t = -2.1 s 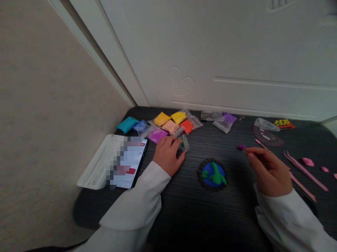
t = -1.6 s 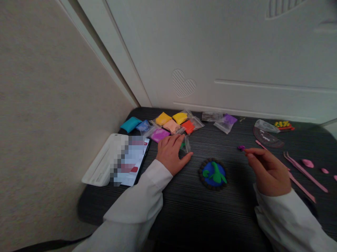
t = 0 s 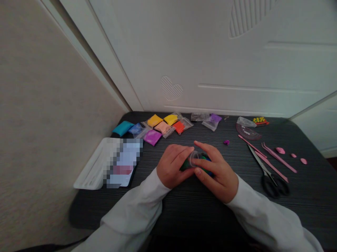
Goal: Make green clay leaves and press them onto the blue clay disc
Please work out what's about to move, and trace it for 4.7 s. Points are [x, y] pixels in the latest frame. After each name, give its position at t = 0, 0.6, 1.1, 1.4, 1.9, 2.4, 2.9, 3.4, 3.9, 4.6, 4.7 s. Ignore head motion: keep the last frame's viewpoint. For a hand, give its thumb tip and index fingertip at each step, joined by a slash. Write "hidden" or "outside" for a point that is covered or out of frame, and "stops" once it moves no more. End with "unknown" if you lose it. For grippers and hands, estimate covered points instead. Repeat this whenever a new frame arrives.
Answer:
bag of green clay: [190, 160] [192, 154] [196, 156] [198, 158] [200, 162] [201, 163] [201, 156] [178, 144] [169, 141] stops
left hand: [197, 172]/[196, 151] [196, 166]/[189, 141] [197, 164]/[195, 162] [199, 167]/[196, 163] [199, 170]/[198, 163] [201, 172]/[198, 169] [199, 165]/[196, 163] [179, 145]/[176, 139] [165, 140]/[160, 132] [202, 158]/[207, 156] [202, 158]/[208, 156]
right hand: [198, 172]/[190, 162] [210, 160]/[199, 153] [210, 163]/[201, 156] [215, 160]/[214, 154] [216, 157]/[214, 155] [216, 157]/[213, 153] [215, 157]/[213, 154] [218, 153]/[216, 148] [222, 155]/[218, 148] [212, 171]/[208, 161] [213, 168]/[209, 160]

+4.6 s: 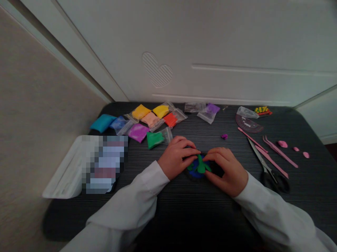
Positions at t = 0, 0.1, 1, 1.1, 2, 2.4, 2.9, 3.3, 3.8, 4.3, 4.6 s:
green clay leaf with stem: [201, 166] [203, 164] [202, 155] [202, 154] [202, 154] [198, 153] stops
left hand: [197, 157]/[202, 154] [197, 157]/[203, 154] [198, 156]/[201, 152] [197, 155]/[200, 151] [198, 157]/[201, 153] [196, 156]/[202, 151] [196, 155]/[201, 151] [196, 155]/[198, 147] [195, 155]/[196, 152] stops
right hand: [208, 172]/[203, 161] [209, 168]/[204, 159] [215, 152]/[210, 145] [215, 152]/[209, 146] [211, 154]/[206, 147] [235, 143]/[228, 140] [205, 160]/[203, 152] [203, 157]/[201, 150] stops

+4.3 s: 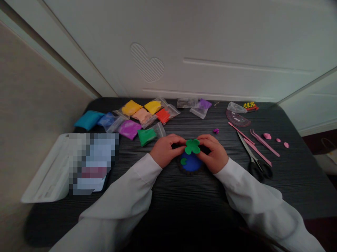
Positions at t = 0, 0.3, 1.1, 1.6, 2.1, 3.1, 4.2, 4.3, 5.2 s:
left hand: [187, 149]/[189, 145] [188, 148]/[189, 146] [191, 142]/[191, 142] [191, 142]/[191, 142] [190, 142]/[190, 142] [190, 143]/[189, 142] [191, 143]/[190, 142] [190, 142]/[191, 143] [180, 149]/[183, 144]
right hand: [194, 151]/[193, 146] [194, 150]/[193, 147] [193, 151]/[192, 145] [193, 151]/[191, 146] [194, 150]/[193, 146] [196, 148]/[193, 148] [196, 149]/[194, 148] [195, 149]/[194, 147] [207, 144]/[203, 141]

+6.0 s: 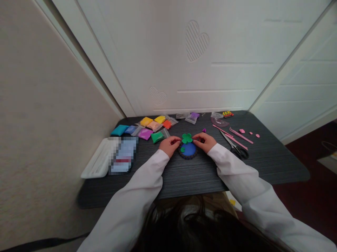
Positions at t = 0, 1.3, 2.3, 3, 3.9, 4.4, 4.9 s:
left hand: [180, 142]/[182, 141] [180, 142]/[182, 141] [185, 140]/[187, 137] [185, 140]/[187, 137] [185, 140]/[187, 135] [188, 143]/[188, 144] [188, 143]/[190, 143]
right hand: [194, 142]/[193, 139] [194, 141]/[193, 138] [189, 142]/[185, 138] stops

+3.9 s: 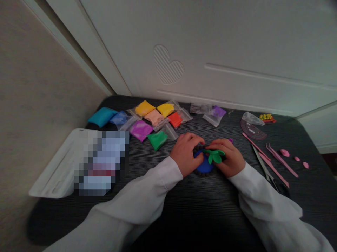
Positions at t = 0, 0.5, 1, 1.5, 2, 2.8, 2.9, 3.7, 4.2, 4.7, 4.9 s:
green clay leaf with stem: [214, 156] [213, 158] [213, 158] [215, 157] [240, 149] [202, 145] [204, 147] [181, 131] [177, 133] [181, 138] [181, 146]
left hand: [202, 154]/[205, 146] [206, 164]/[205, 161] [207, 164]/[207, 159] [208, 165]/[208, 159] [207, 164]/[207, 160] [210, 156]/[209, 152] [209, 157]/[207, 151] [176, 131]/[184, 124] [183, 135]/[182, 124] [179, 136]/[186, 137] [186, 134]/[189, 140]
right hand: [212, 156]/[206, 149] [211, 156]/[205, 150] [211, 157]/[204, 150] [212, 157]/[206, 150] [221, 149]/[221, 144] [209, 164]/[209, 163] [208, 163]/[207, 160] [218, 152]/[213, 146] [217, 152]/[212, 148] [211, 154]/[207, 146] [208, 155]/[203, 147]

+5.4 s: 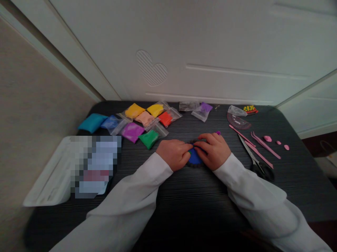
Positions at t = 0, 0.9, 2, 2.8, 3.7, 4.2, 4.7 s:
green clay leaf with stem: hidden hidden hidden hidden hidden [182, 154] [175, 140]
left hand: [189, 152]/[192, 148] [190, 152]/[192, 148] [191, 154]/[191, 151] [190, 152]/[192, 147] [192, 155]/[191, 152] [187, 136]/[192, 139] [178, 133]/[179, 125]
right hand: [197, 149]/[194, 145] [198, 150]/[196, 146] [197, 147]/[197, 146] [202, 146]/[199, 143] [199, 145]/[197, 144] [188, 154]/[184, 151] [189, 162]/[184, 144]

